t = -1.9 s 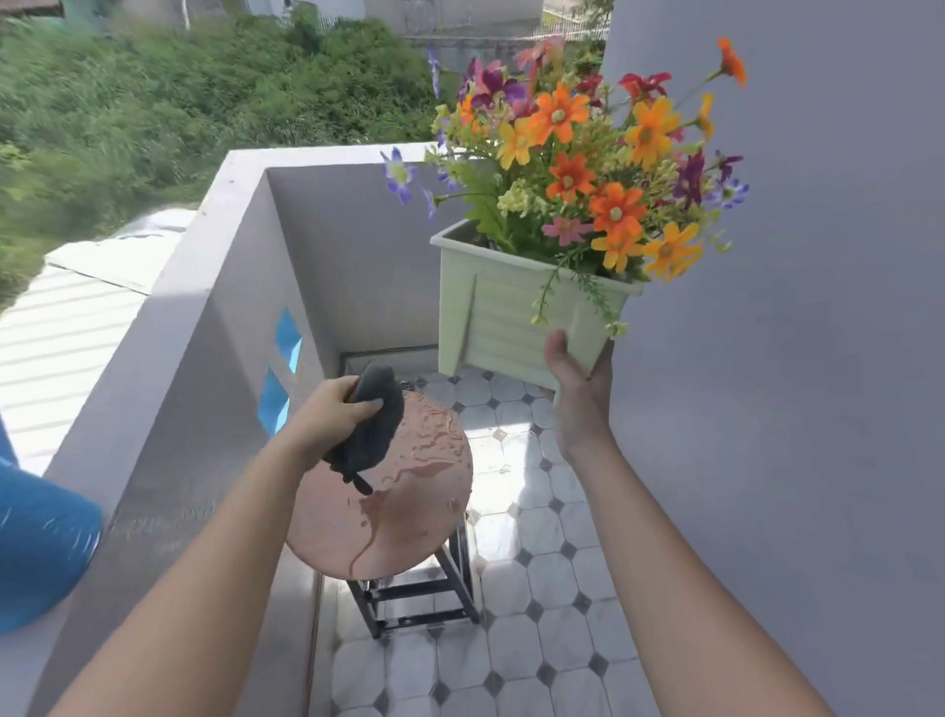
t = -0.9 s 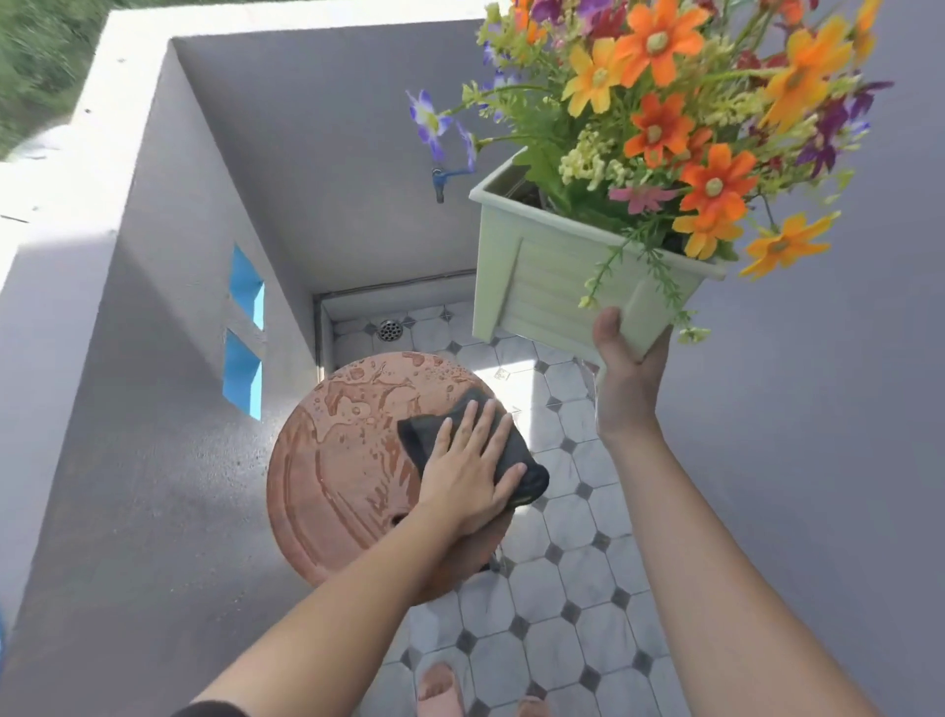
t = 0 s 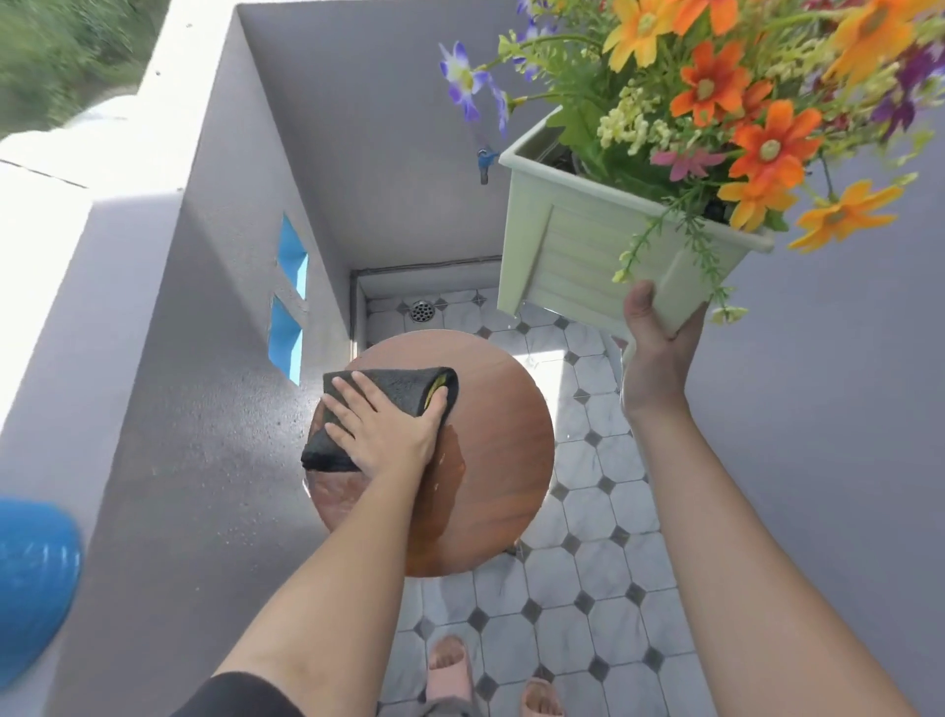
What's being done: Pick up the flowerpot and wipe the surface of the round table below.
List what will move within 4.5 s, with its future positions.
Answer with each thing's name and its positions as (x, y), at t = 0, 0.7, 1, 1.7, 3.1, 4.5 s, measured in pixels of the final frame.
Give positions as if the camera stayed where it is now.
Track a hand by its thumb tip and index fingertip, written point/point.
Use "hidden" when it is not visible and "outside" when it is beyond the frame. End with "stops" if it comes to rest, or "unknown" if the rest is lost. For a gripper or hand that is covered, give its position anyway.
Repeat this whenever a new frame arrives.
pale green flowerpot with colorful flowers: (642, 192) (657, 194) (679, 196) (704, 189) (693, 212) (635, 207)
dark gray cloth: (381, 418) (396, 526) (422, 525) (465, 533) (429, 435) (369, 503)
left hand: (441, 386)/(351, 375) (457, 499)/(352, 491) (483, 505)/(382, 492) (489, 606)/(464, 532) (458, 438)/(451, 406) (386, 498)/(394, 473)
right hand: (629, 274)/(675, 250) (651, 290)/(699, 257) (673, 298)/(716, 260) (696, 289)/(723, 259) (677, 300)/(714, 271) (616, 296)/(654, 267)

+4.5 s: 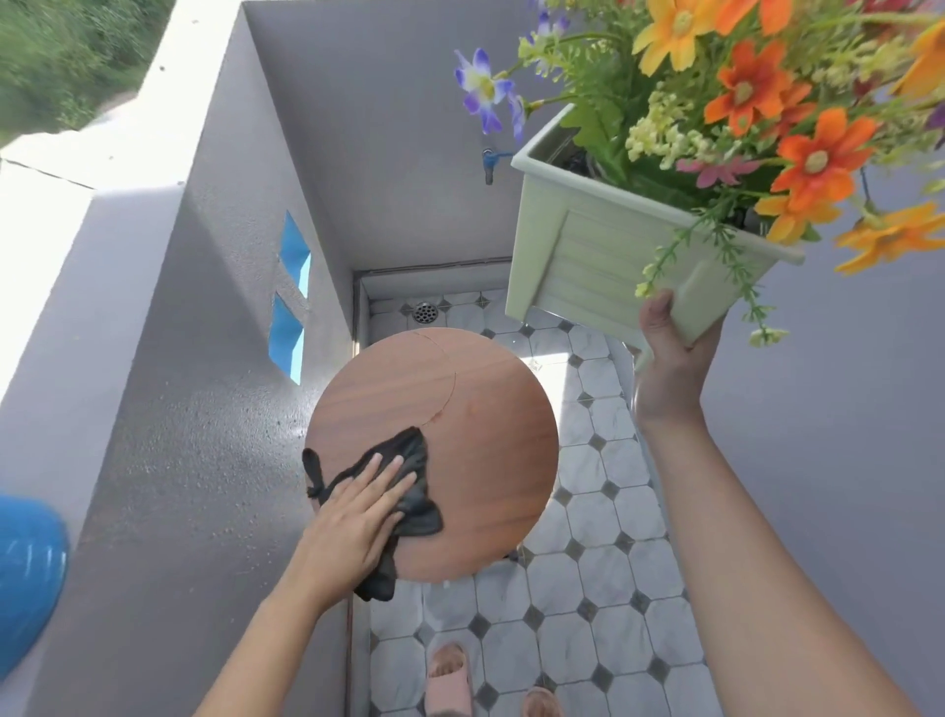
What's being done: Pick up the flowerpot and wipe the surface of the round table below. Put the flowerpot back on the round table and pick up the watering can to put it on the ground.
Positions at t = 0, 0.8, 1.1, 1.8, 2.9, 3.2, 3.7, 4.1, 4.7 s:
pale green flowerpot with colorful flowers: (664, 195) (713, 196) (702, 218) (688, 217) (452, 420) (388, 541) (431, 539) (436, 536) (425, 571)
dark gray cloth: (381, 503) (463, 535) (417, 448) (409, 374) (276, 484) (298, 535) (337, 515) (339, 530) (340, 566)
left hand: (399, 498)/(406, 473) (466, 539)/(479, 508) (435, 440)/(431, 412) (432, 357)/(426, 329) (273, 444)/(245, 415) (318, 507)/(302, 443) (367, 496)/(327, 440) (366, 511)/(327, 456) (366, 527)/(344, 509)
right hand: (645, 286)/(681, 259) (682, 288)/(709, 267) (673, 307)/(702, 283) (662, 304)/(694, 277) (491, 437)/(502, 397) (459, 480)/(473, 463) (468, 478)/(477, 451) (465, 476)/(492, 438) (469, 482)/(489, 448)

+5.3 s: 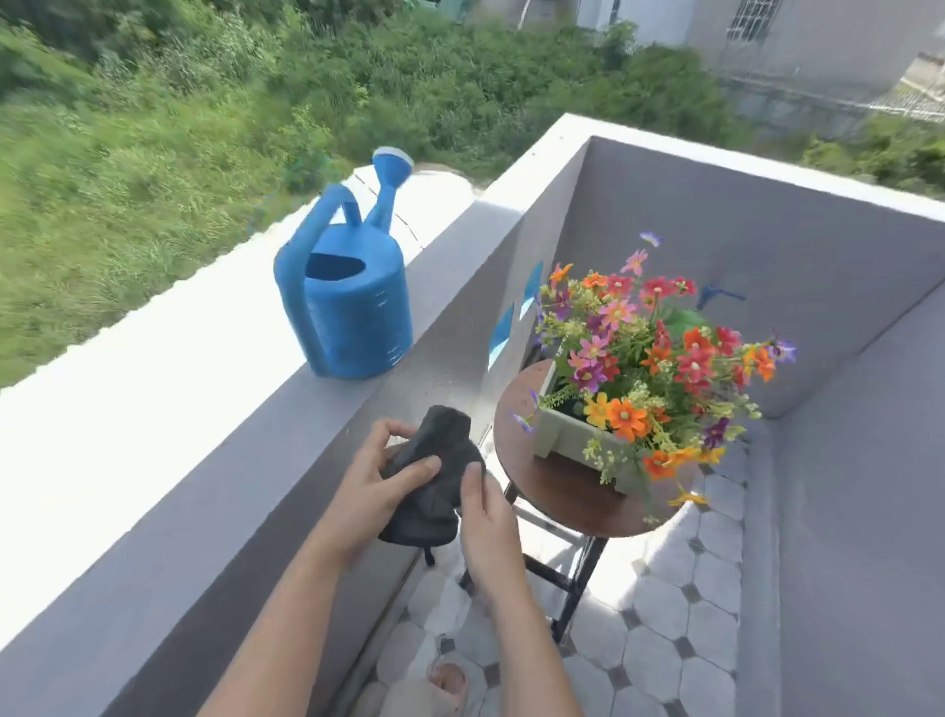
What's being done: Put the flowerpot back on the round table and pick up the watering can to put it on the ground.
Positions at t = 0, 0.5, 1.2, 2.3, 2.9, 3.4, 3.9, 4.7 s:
dark gray cloth: (431, 478) (357, 346) (319, 243) (370, 262) outside outside (893, 533) (651, 616)
blue watering can: (350, 296) (350, 296) (350, 296) (389, 308) (658, 84) outside (852, 522) (637, 609)
left hand: (441, 467)/(423, 448) (270, 287)/(372, 316) (291, 210)/(287, 210) (367, 224)/(347, 243) outside outside (891, 514)/(868, 525) (654, 614)/(649, 619)
right hand: (465, 464)/(443, 481) (353, 190)/(359, 210) (385, 191)/(395, 188) (396, 250)/(419, 242) outside outside (903, 526)/(932, 507) (662, 614)/(675, 599)

